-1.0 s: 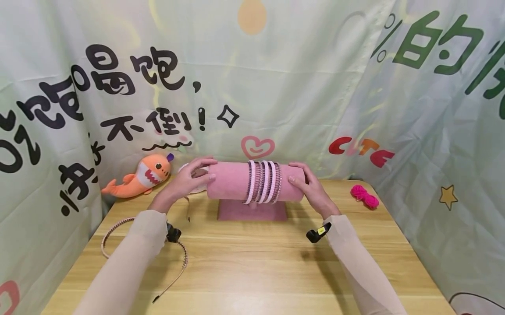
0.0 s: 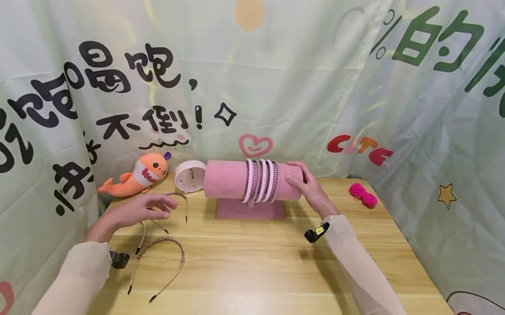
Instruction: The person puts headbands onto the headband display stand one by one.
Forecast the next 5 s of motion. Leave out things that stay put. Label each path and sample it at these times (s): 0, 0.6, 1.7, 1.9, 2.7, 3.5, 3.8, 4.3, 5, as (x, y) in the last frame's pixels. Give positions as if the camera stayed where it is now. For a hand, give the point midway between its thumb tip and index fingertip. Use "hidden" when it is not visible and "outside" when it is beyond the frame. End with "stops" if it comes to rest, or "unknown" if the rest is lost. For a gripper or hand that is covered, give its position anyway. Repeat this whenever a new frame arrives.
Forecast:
thin pink wavy headband: (166, 239) (166, 239) (163, 240) (161, 238) (163, 229) (160, 228) (159, 226) (160, 220) (167, 205)
left hand: (175, 212) (171, 238) (174, 243) (175, 241) (173, 230) (171, 225) (172, 220) (172, 212) (178, 194)

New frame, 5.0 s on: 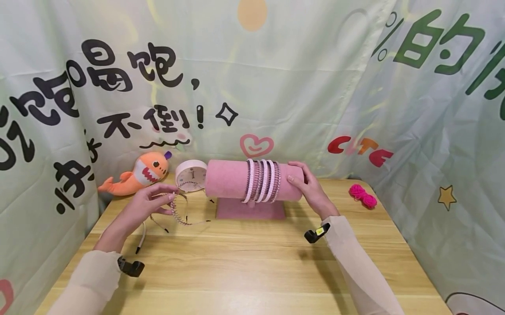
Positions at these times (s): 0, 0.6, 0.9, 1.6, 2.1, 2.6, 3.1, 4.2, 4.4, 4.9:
thin pink wavy headband: (173, 204) (186, 188) (193, 179) (204, 177) (208, 178) (209, 179) (210, 179) (226, 180) (229, 180) (235, 180)
left hand: (179, 193) (190, 179) (197, 173) (209, 165) (214, 165) (212, 169) (213, 170) (231, 169) (233, 168) (239, 167)

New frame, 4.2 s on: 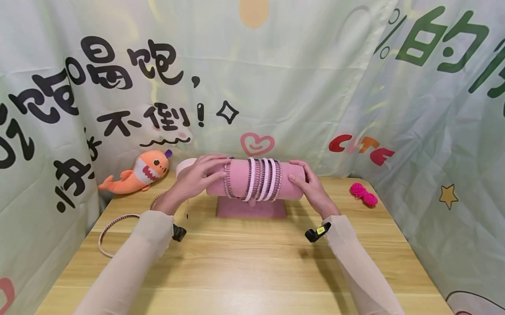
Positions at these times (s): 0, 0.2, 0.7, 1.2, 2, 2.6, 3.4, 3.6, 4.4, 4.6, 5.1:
left hand: (232, 167) (234, 167) (240, 166) (240, 165) (209, 166) (165, 179) (124, 206) (123, 213) (125, 223) (124, 223) (113, 222)

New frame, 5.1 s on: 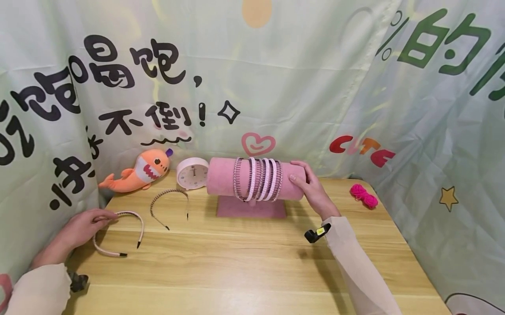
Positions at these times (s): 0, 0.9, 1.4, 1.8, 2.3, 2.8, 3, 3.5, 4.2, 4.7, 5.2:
pale pink toothed headband: (109, 217) (96, 218) (95, 218) (99, 213) (115, 195) (138, 183) (146, 180) (167, 177) (193, 175) (203, 175) (208, 176)
left hand: (114, 220) (104, 211) (106, 207) (108, 200) (120, 186) (140, 176) (149, 173) (171, 168) (197, 166) (207, 165) (213, 163)

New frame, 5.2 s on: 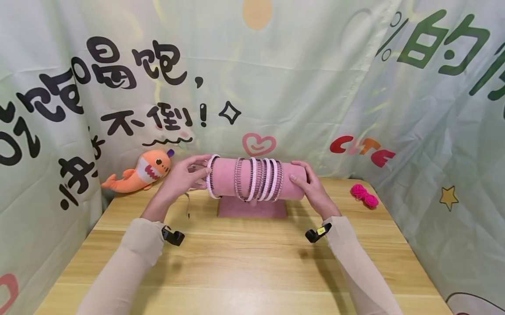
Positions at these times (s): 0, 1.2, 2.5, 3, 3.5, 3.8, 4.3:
pale pink toothed headband: (210, 176) (218, 177) (231, 178) stops
left hand: (214, 163) (220, 167) (235, 168) (220, 165) (183, 162) (171, 172) (167, 188)

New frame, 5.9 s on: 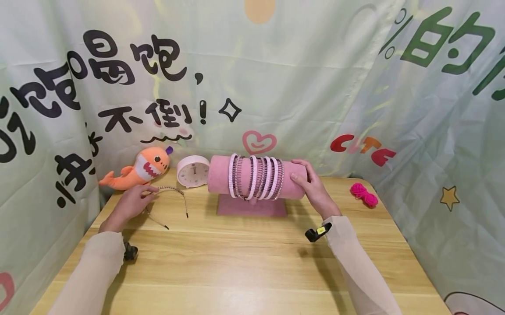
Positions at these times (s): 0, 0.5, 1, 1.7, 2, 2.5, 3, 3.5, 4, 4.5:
thin beige wavy headband: (157, 191) (152, 195) (148, 203) (146, 206) (144, 205) (145, 201) (154, 191) (170, 180) (188, 174) (206, 173)
left hand: (159, 194) (156, 196) (154, 201) (152, 201) (152, 198) (152, 192) (161, 182) (174, 173) (192, 164) (210, 161)

